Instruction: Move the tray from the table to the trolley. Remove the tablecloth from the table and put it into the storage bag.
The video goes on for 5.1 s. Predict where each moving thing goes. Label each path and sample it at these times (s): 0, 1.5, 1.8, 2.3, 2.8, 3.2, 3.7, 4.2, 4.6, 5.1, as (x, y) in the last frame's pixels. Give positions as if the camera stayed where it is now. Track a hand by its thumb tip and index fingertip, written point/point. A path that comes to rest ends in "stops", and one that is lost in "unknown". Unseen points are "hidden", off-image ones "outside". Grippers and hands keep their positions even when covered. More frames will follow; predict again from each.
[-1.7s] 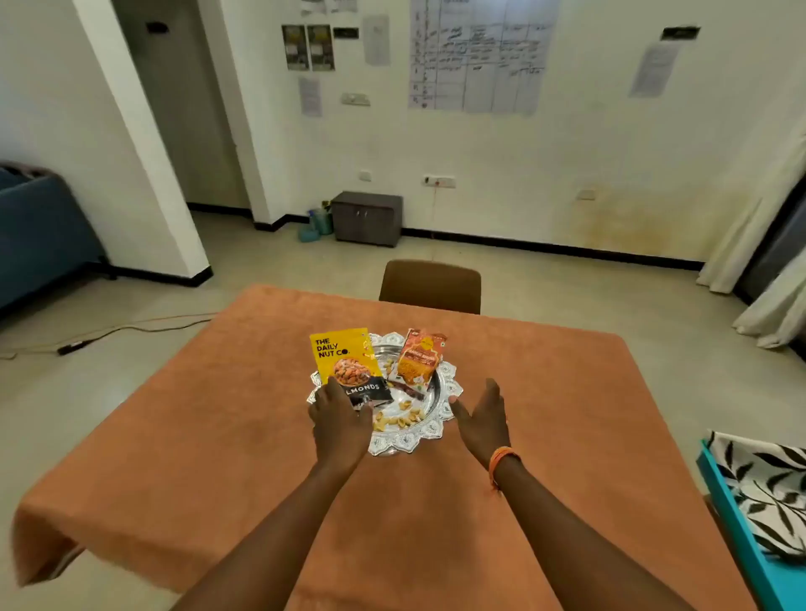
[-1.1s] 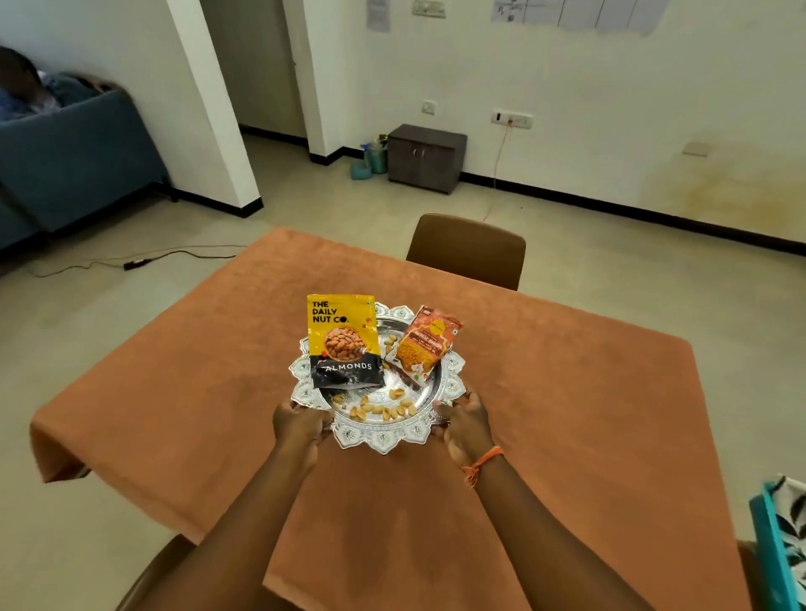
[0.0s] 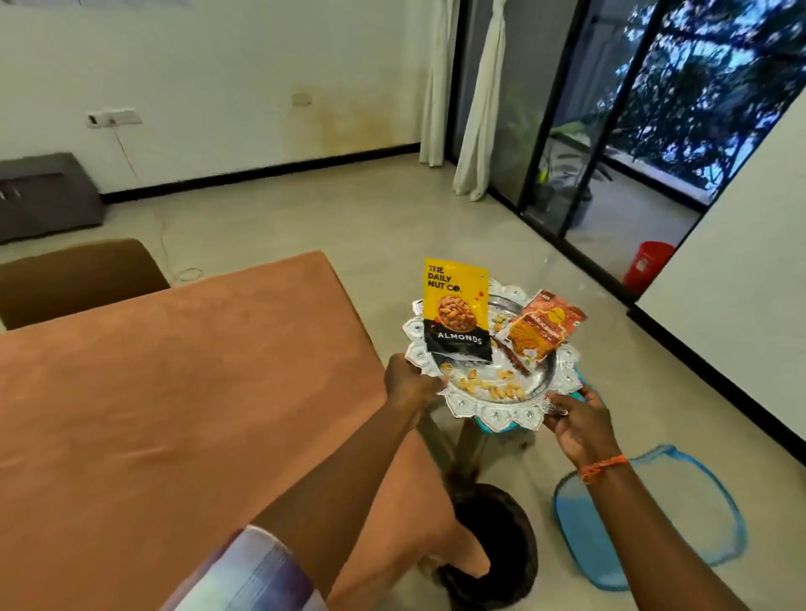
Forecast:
ornate silver tray with snack packets: (492, 355) (520, 375) stops
orange-brown tablecloth: (164, 435) (164, 435) (208, 456) (133, 494) (111, 496) (109, 494) (81, 501) (126, 465) (120, 458) (135, 459)
left hand: (449, 387)/(434, 369) (446, 424)/(437, 400) (415, 504)/(384, 458) (352, 473)/(357, 513) (299, 523)/(300, 524) (324, 475)/(334, 505) (292, 504)/(277, 495) (259, 481)/(256, 488) (248, 464)/(228, 480) (279, 457)/(244, 436)
right hand: (546, 400)/(560, 374) (528, 475)/(520, 454) (451, 548)/(434, 511) (380, 506)/(366, 506) (399, 509)/(422, 471) (352, 489)/(342, 498) (294, 554)/(264, 548) (341, 379)/(352, 365) (290, 466)/(290, 470) (310, 376)/(325, 348)

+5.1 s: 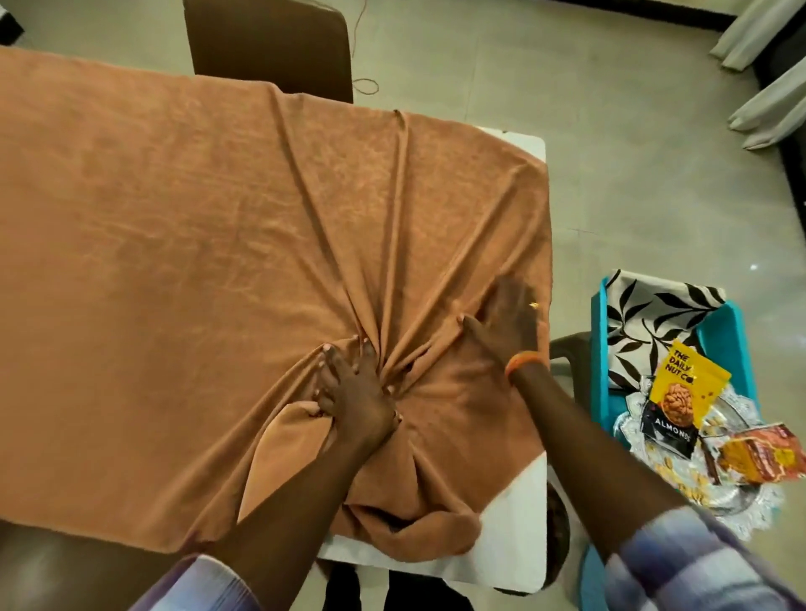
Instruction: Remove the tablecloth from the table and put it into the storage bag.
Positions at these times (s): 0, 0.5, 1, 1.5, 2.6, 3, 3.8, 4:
orange-brown tablecloth: (258, 302) (245, 287) (146, 320) (141, 313) outside outside outside outside
left hand: (389, 384)/(365, 338) (342, 350)/(342, 344) (357, 395)/(326, 347) (323, 404)/(331, 372) (39, 408)/(22, 364) (117, 422)/(116, 382) (16, 404)/(29, 366) outside
right hand: (462, 314)/(495, 287) (376, 346)/(379, 351) (312, 468)/(317, 409) (344, 422)/(350, 352) (109, 444)/(130, 395) (111, 399)/(120, 357) (59, 483)/(58, 354) (59, 475)/(46, 353)

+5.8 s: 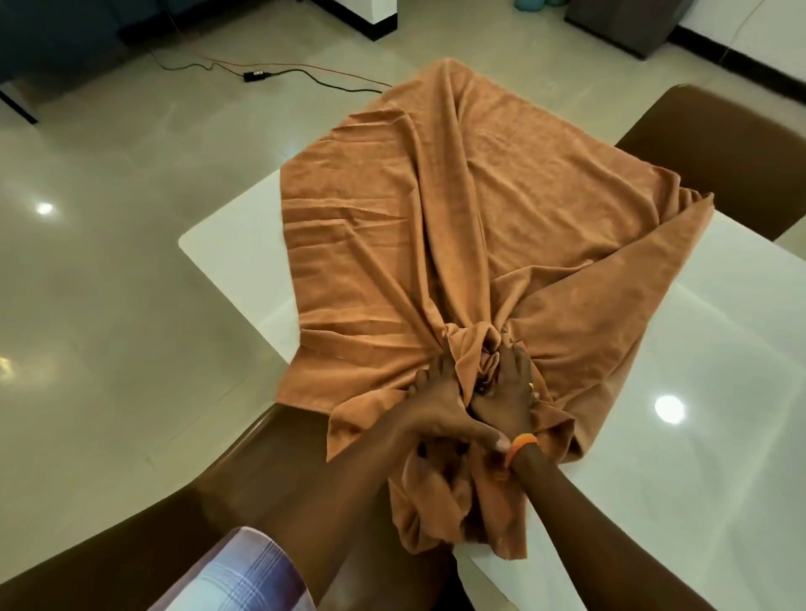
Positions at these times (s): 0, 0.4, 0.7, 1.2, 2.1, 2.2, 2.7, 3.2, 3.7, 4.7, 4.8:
orange-brown tablecloth: (466, 302) (484, 288) (475, 288) (493, 273) (490, 310) (495, 316) (500, 344) (497, 355) (523, 391) (516, 397) (519, 396)
left hand: (506, 448)/(470, 344) (499, 398)/(474, 337) (472, 371)/(460, 345) (474, 353)/(444, 258) (485, 341)/(467, 300) (482, 341)/(457, 292) (495, 361)/(469, 286) (524, 359)/(465, 306) (545, 369)/(534, 332) (506, 393)/(455, 343) (509, 401)/(486, 361)
right hand: (473, 392)/(496, 364) (517, 340)/(502, 337) (479, 207)/(509, 176) (522, 282)/(517, 287) (449, 210)/(454, 206) (510, 195)/(507, 183) (496, 401)/(511, 375) (636, 303)/(707, 290) (547, 396)/(569, 348) (606, 456)/(668, 430) (608, 448)/(656, 429)

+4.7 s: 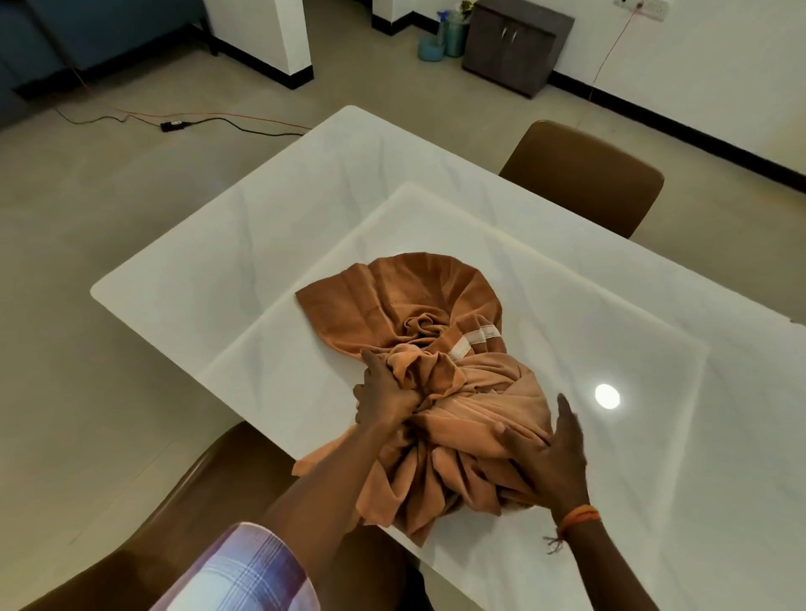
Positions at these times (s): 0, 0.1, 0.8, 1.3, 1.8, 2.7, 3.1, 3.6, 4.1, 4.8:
orange-brown tablecloth: (428, 391) (431, 389) (440, 395) (463, 409) (493, 409) (480, 403) (478, 416) (479, 413) (570, 541) outside
left hand: (422, 390)/(375, 352) (425, 396)/(403, 364) (394, 325)/(376, 318) (464, 350)/(452, 321) (522, 353)/(500, 305) (516, 444)/(533, 377) (526, 441)/(529, 368) (487, 388)/(404, 381) (618, 569)/(529, 477) outside
right hand: (495, 424)/(551, 397) (496, 416)/(544, 399) (419, 440)/(443, 384) (439, 434)/(438, 385) (471, 444)/(475, 407) (546, 485)/(553, 462) (512, 412)/(561, 397) (509, 409)/(540, 386) (618, 551)/(623, 529) outside

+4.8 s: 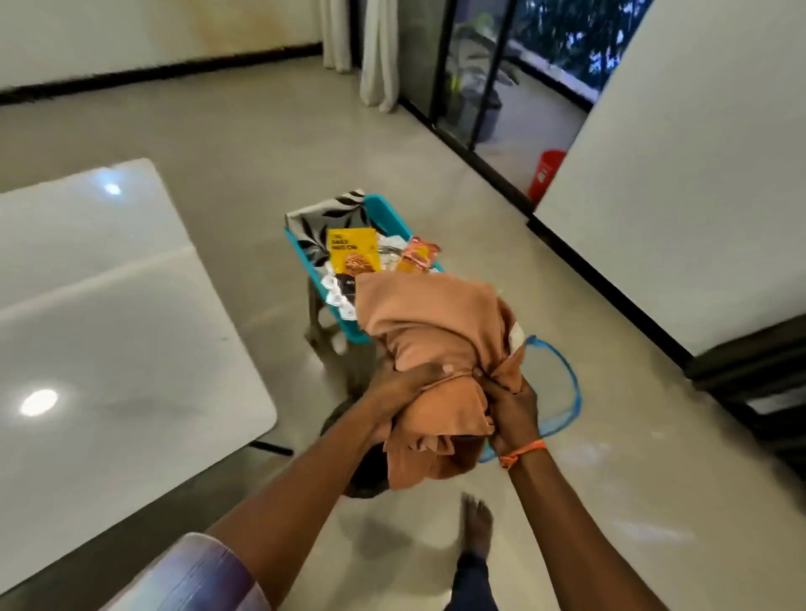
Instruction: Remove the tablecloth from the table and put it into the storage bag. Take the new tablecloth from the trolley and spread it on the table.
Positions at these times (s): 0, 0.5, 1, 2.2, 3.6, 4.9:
orange-brown tablecloth: (436, 372) (541, 361) (517, 372) (495, 306) hidden hidden
brown and white leaf-patterned tablecloth: (325, 224) (325, 224) (325, 224) (335, 229) (295, 181) (87, 397)
left hand: (453, 363)/(416, 346) (552, 355)/(515, 342) (533, 370)/(516, 363) (345, 227)/(342, 226) (304, 145)/(284, 139) outside
right hand: (473, 376)/(482, 362) (560, 370)/(568, 363) (549, 378)/(547, 384) (392, 196)/(392, 194) (282, 93)/(282, 95) outside

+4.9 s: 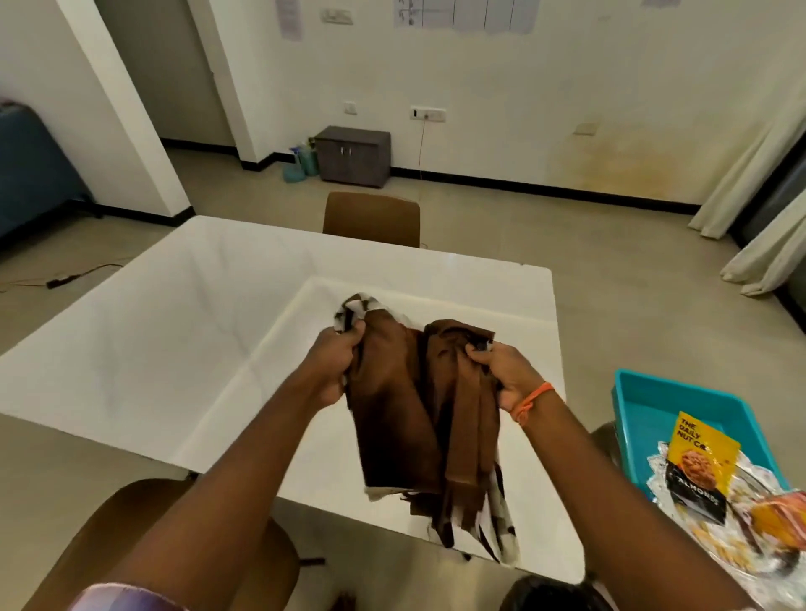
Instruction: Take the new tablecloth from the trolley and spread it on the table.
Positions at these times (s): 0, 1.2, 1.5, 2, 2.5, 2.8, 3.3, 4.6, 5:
brown and white leaf-patterned tablecloth: (426, 409) (373, 404) (375, 403) (370, 400) (367, 399) (371, 399) (365, 410) (373, 419) (377, 412)
left hand: (363, 320)/(374, 331) (293, 417)/(275, 394) (230, 429)/(215, 434) (261, 393)/(259, 402) (291, 398)/(278, 394) (257, 402)/(234, 397) (334, 396)/(289, 373) (346, 372)/(333, 338) (360, 370)/(333, 340)
right hand: (465, 352)/(457, 348) (369, 436)/(372, 429) (362, 433)/(370, 433) (304, 435)/(325, 409) (354, 354)/(344, 350) (338, 358)/(328, 353) (358, 326)/(354, 334) (419, 351)/(452, 339) (449, 324)/(468, 308)

